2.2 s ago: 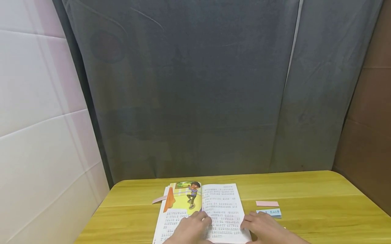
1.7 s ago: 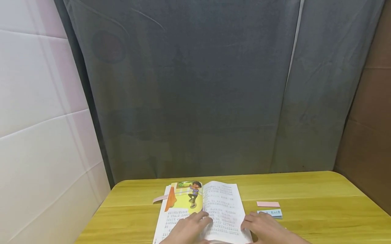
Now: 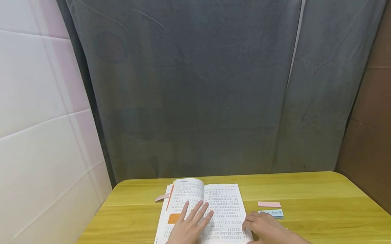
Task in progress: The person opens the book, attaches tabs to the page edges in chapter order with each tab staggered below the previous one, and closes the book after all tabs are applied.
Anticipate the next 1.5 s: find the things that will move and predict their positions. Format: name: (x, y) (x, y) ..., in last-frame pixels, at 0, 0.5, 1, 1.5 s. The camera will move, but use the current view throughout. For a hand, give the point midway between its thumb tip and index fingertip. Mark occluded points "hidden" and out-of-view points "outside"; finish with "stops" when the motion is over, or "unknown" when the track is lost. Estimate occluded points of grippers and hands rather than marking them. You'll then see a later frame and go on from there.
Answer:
left hand: (203, 226) (216, 238) (214, 238) (210, 232)

